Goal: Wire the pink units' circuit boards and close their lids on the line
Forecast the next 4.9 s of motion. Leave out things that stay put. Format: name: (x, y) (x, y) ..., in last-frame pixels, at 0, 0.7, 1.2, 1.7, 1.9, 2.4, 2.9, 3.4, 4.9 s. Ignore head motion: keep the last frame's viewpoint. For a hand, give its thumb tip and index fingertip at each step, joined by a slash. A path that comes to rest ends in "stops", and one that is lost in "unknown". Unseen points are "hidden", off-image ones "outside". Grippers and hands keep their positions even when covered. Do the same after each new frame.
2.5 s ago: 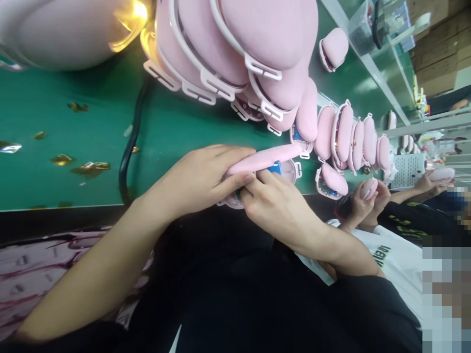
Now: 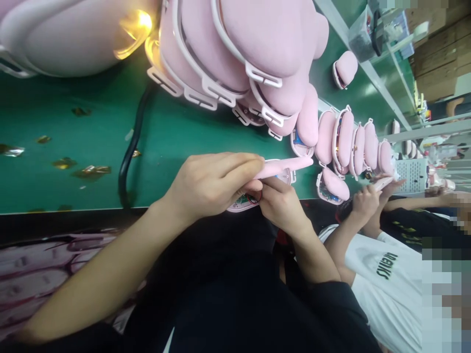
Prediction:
pink oval unit with padded lid: (272, 176) (269, 177) (265, 191) (303, 199) (348, 179) (380, 196) stops
pink oval unit with padded lid: (344, 70) (344, 70) (344, 70) (344, 70) (344, 70) (376, 91) (235, 163) (249, 169) (250, 159)
left hand: (262, 186)/(264, 169) (260, 182)/(262, 170) (248, 216)/(251, 210) (245, 209)/(312, 214) (398, 127)/(398, 105) (389, 100)/(375, 87) (268, 196)/(271, 165) (269, 192)/(260, 155) (256, 158)/(256, 145)
right hand: (256, 188)/(243, 188) (252, 201)/(248, 202) (287, 212)/(296, 191) (296, 207)/(312, 173) (332, 191)/(352, 166) (354, 205)/(376, 191) (285, 229)/(278, 220) (283, 196)/(277, 189) (250, 182)/(240, 172)

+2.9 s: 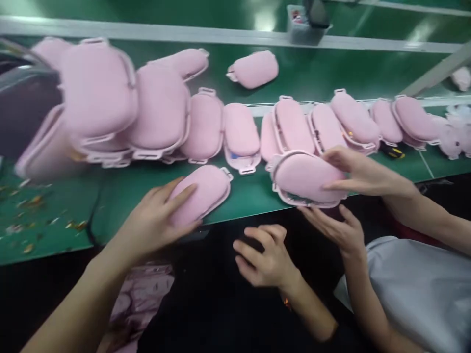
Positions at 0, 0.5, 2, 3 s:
pink oval unit with padded lid: (199, 194) (207, 196) (204, 186) (209, 189)
left hand: (193, 219)/(195, 188) (175, 216)/(184, 183) (120, 193)/(158, 179) (122, 199)/(155, 184)
right hand: (236, 253)/(226, 243) (214, 216)/(206, 210) (164, 211)/(154, 205) (173, 206)/(172, 208)

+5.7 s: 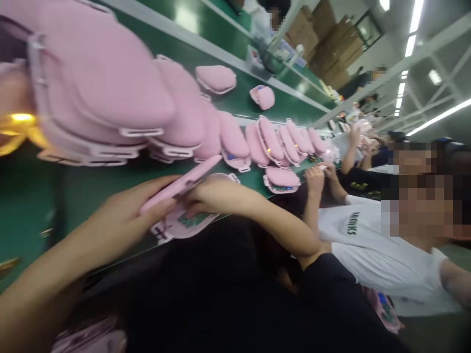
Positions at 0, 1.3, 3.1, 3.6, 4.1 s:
pink oval unit with padded lid: (188, 199) (187, 198) (160, 194) (197, 189) (203, 189)
left hand: (177, 197)/(183, 181) (178, 203)/(181, 177) (190, 198)/(194, 167) unknown
right hand: (184, 217)/(186, 213) (172, 233)/(161, 228) (179, 216)/(186, 219) (179, 221)/(179, 229) (186, 224)/(187, 227)

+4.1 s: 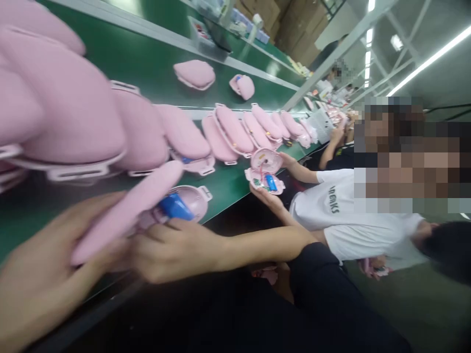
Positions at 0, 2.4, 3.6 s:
pink oval unit with padded lid: (140, 211) (288, 123) (279, 114)
pink oval unit with padded lid: (241, 86) (241, 86) (238, 23)
left hand: (115, 241)/(124, 193) (272, 135)/(262, 121) (279, 31)/(267, 19)
right hand: (138, 255)/(147, 255) (237, 197)/(228, 177) (218, 224)/(215, 193)

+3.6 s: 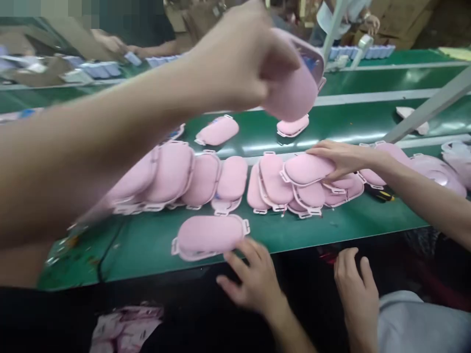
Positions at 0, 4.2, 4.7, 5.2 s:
pink oval unit with padded lid: (292, 78) (322, 173) stops
right hand: (211, 271)/(219, 239) (306, 198)/(312, 179) unknown

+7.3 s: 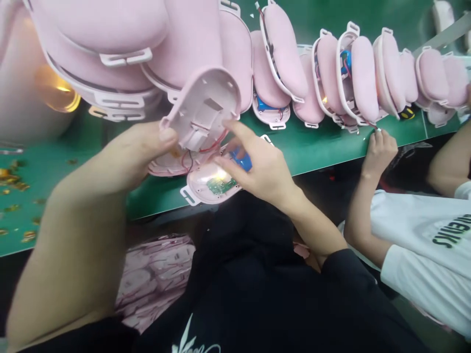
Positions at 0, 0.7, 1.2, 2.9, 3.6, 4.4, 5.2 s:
pink oval unit with padded lid: (212, 142) (223, 144) (225, 148) (208, 137) (218, 148) (222, 144) (217, 147)
right hand: (224, 157)/(216, 140) (217, 173)/(215, 177) (219, 175)/(213, 181) (189, 201)/(180, 195) (203, 200)/(193, 201) (221, 172)/(215, 177) (211, 172)/(209, 172)

